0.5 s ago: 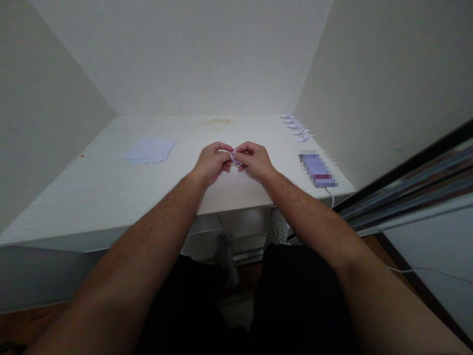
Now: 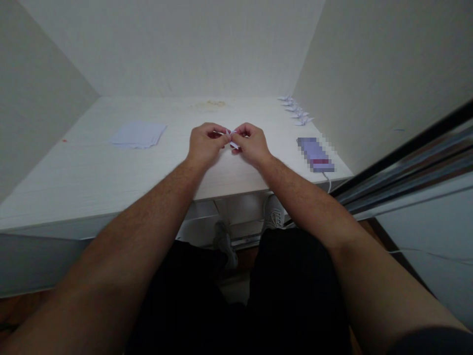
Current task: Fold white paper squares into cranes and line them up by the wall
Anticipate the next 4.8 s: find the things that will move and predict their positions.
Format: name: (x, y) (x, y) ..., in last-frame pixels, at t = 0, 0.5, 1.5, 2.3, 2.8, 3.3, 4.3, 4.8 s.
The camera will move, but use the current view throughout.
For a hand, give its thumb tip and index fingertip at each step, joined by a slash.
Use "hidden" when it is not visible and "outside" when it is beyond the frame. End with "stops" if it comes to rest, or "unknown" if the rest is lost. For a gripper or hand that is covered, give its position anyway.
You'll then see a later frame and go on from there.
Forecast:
white paper crane: (231, 138) (230, 138) (230, 140) (229, 136) (224, 137) (221, 137) (225, 134) (223, 133)
left hand: (230, 138)/(227, 134) (226, 134)/(223, 134) (229, 136)/(226, 135) (227, 135)/(221, 127) (225, 131)/(215, 134) (220, 130)/(215, 135) (222, 132)/(219, 133) (213, 125)/(216, 128)
right hand: (227, 133)/(234, 135) (229, 131)/(237, 133) (228, 129)/(237, 132) (223, 134)/(231, 140) (220, 136)/(230, 141) (222, 140)/(230, 144) (226, 137)/(231, 141) (229, 133)/(235, 139)

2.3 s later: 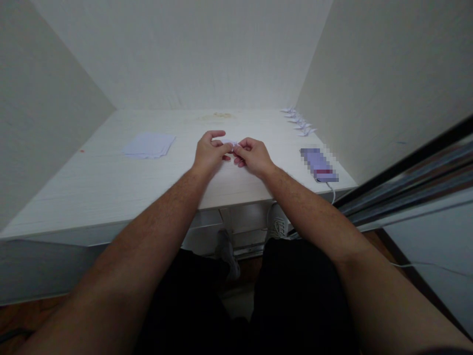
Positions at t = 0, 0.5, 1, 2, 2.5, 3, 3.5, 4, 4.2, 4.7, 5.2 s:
white paper crane: (234, 147) (230, 147) (228, 148) (231, 145) (229, 144) (232, 140) (231, 144) (232, 151) (231, 154) (226, 134) (233, 137)
left hand: (233, 146)/(227, 138) (231, 142)/(221, 145) (226, 142)/(222, 146) (228, 143)/(225, 144) (220, 137)/(222, 140) (223, 140)/(219, 142) (223, 138)/(219, 145) (226, 142)/(217, 153) (225, 143)/(214, 153) (217, 137)/(212, 140) (222, 139)/(216, 142)
right hand: (229, 145)/(237, 150) (227, 147)/(236, 152) (229, 151)/(235, 154) (232, 148)/(237, 152) (235, 144)/(240, 150) (240, 137)/(245, 144) (243, 142)/(247, 151) (248, 148)/(250, 156) (248, 150)/(250, 157) (234, 143)/(246, 140) (236, 144)/(241, 141)

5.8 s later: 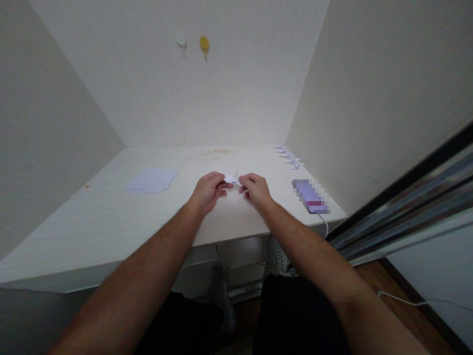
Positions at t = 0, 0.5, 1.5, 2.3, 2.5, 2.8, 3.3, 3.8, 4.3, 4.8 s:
white paper crane: (233, 180) (230, 182) (231, 179) (248, 166) (282, 156) (292, 164) (294, 166) stops
white paper crane: (297, 166) (297, 166) (297, 166) (297, 166) (297, 166) (297, 166) (297, 166) (294, 163) (289, 159) (234, 175)
right hand: (238, 177)/(240, 180) (233, 183)/(237, 184) (243, 175)/(244, 181) (256, 168)/(257, 172) (292, 162)/(293, 165) (311, 169)/(310, 169) (310, 172)/(310, 172) (304, 164)/(307, 165) (299, 160)/(299, 162) (240, 182)/(238, 186)

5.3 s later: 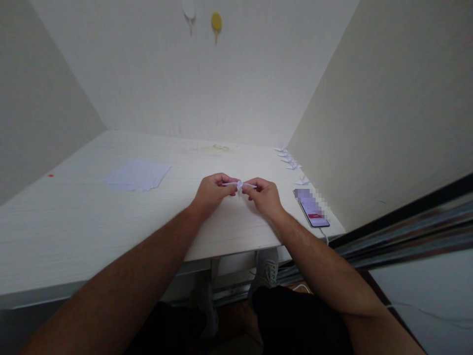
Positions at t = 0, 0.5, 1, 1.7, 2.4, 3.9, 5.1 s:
white paper crane: (239, 186) (239, 185) (236, 183) (236, 184) (237, 183) (241, 184) (260, 164)
left hand: (242, 187)/(235, 185) (238, 185)/(230, 186) (235, 181)/(224, 183) (237, 182)/(228, 183) (237, 182)/(229, 183) (232, 181)/(230, 188) (224, 169)/(231, 178)
right hand: (241, 186)/(242, 187) (241, 184)/(243, 188) (238, 183)/(240, 187) (238, 184)/(240, 180) (238, 183)/(242, 181) (247, 181)/(246, 175) (269, 166)/(269, 171)

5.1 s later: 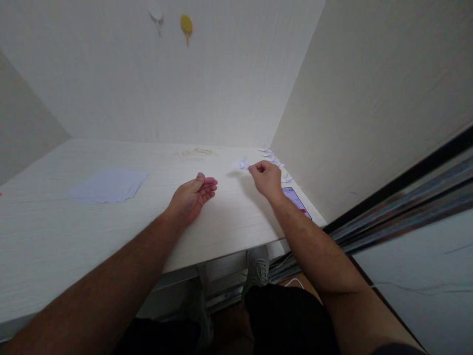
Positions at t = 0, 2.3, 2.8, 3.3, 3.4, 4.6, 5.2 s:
white paper crane: (241, 166) (281, 171) stops
white paper square: hidden hidden hidden hidden hidden (126, 193) (134, 186)
left hand: (206, 173)/(213, 182) (213, 181)/(214, 186) (214, 181)/(215, 186) (215, 181)/(215, 186) (215, 181)/(215, 186) (117, 188)/(114, 191) (139, 196)/(116, 187)
right hand: (251, 167)/(251, 172) (288, 172)/(288, 171) unknown

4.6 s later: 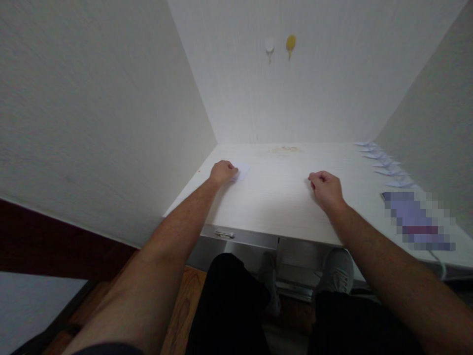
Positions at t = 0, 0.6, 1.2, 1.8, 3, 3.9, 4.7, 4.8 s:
white paper square: (239, 175) (243, 170) (267, 169) (301, 166) (302, 176) stops
left hand: (236, 171)/(234, 172) (245, 177)/(234, 170) unknown

